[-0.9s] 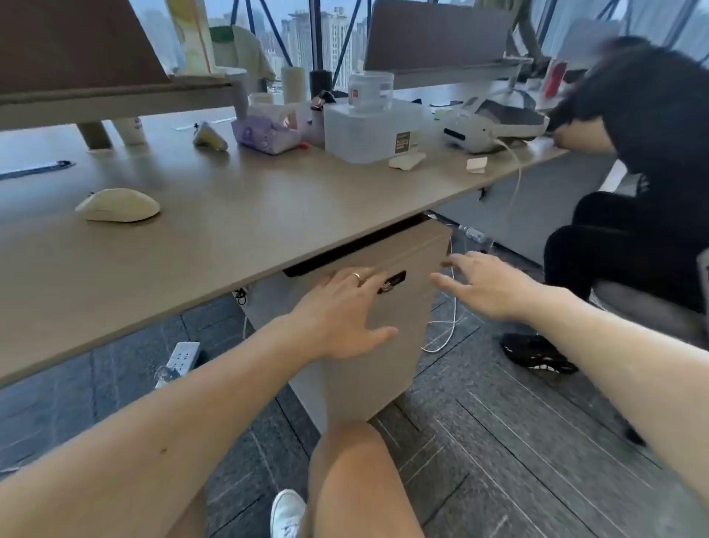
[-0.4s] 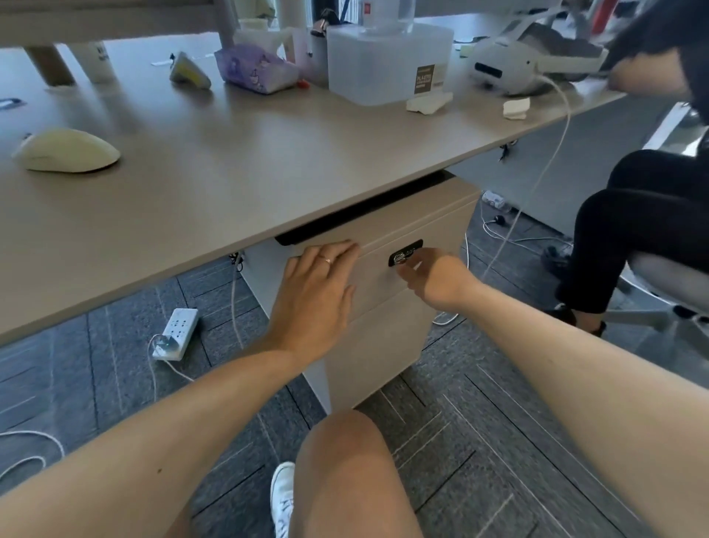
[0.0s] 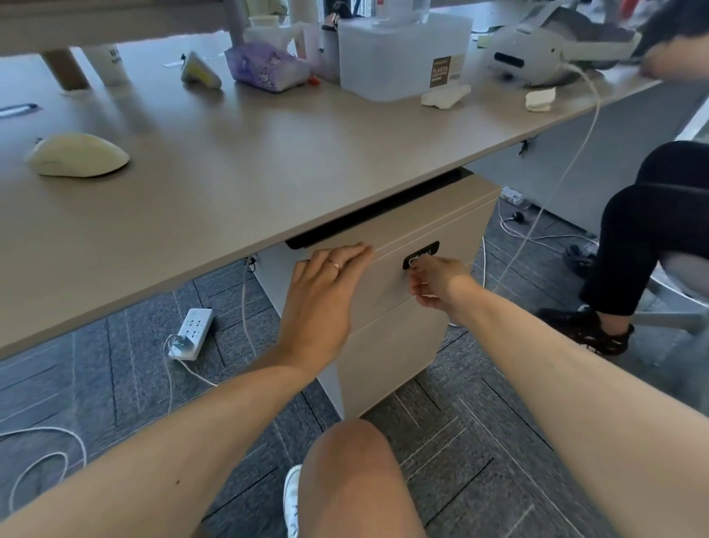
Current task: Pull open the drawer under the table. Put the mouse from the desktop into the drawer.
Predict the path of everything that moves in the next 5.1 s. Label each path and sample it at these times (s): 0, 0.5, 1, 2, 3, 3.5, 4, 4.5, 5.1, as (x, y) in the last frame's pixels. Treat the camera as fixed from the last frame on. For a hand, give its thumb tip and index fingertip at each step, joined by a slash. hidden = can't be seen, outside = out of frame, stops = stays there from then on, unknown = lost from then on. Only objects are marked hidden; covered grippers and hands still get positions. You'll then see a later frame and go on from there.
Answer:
beige drawer with black lock: (405, 272) (433, 277) (460, 317) (466, 330) (461, 333) stops
cream computer mouse: (78, 156) (78, 156) (78, 156) (78, 156) (78, 156) (78, 156) (57, 149) (166, 135) (404, 137)
left hand: (329, 301)/(366, 248) (394, 289)/(374, 245) (420, 344)/(378, 241) (430, 362)/(379, 243) (109, 197)/(62, 137) outside outside outside (304, 235)/(304, 191)
right hand: (418, 263)/(412, 271) (448, 293)/(442, 299) (530, 356)/(525, 376) (579, 403)/(564, 416) (271, 155)/(310, 124) (39, 165)/(65, 114) (27, 160)/(16, 129) (148, 153)/(137, 125) (388, 149)/(378, 117)

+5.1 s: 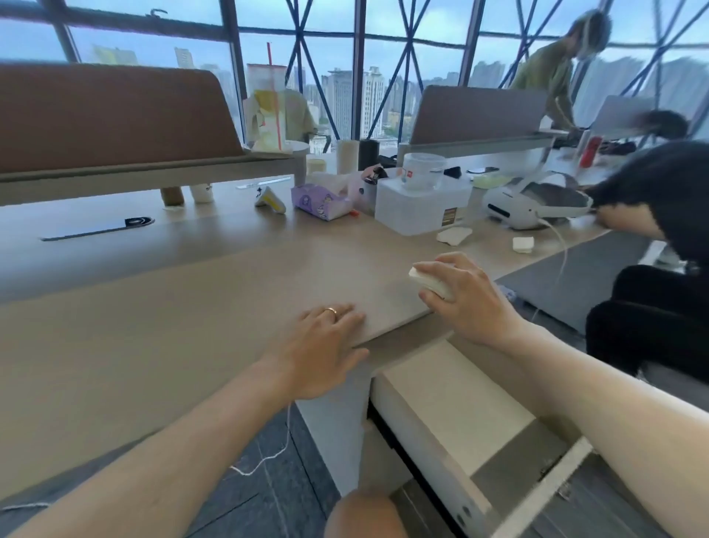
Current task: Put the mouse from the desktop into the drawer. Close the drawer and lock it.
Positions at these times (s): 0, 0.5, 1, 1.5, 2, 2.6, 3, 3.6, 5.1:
beige drawer with black lock: (476, 433) (476, 433) (476, 433) (476, 433) (476, 433) (476, 433) (485, 440) (452, 401) (423, 366)
cream computer mouse: (433, 283) (489, 347) (464, 390) (453, 397) (461, 400) (473, 406) (473, 406) (473, 406) hidden
left hand: (367, 348)/(363, 313) (458, 437)/(424, 346) (447, 438)/(421, 360) (447, 436)/(419, 361) (448, 437)/(419, 363) (449, 436)/(419, 361) (453, 438)/(415, 342) (456, 420)/(405, 341) (371, 385)/(401, 346)
right hand: (424, 293)/(416, 270) (481, 354)/(478, 327) (460, 399)/(455, 374) (447, 407)/(445, 379) (465, 423)/(447, 382) (482, 398)/(484, 354) (568, 432)/(585, 416) (505, 380)/(531, 380) (447, 348)/(450, 343)

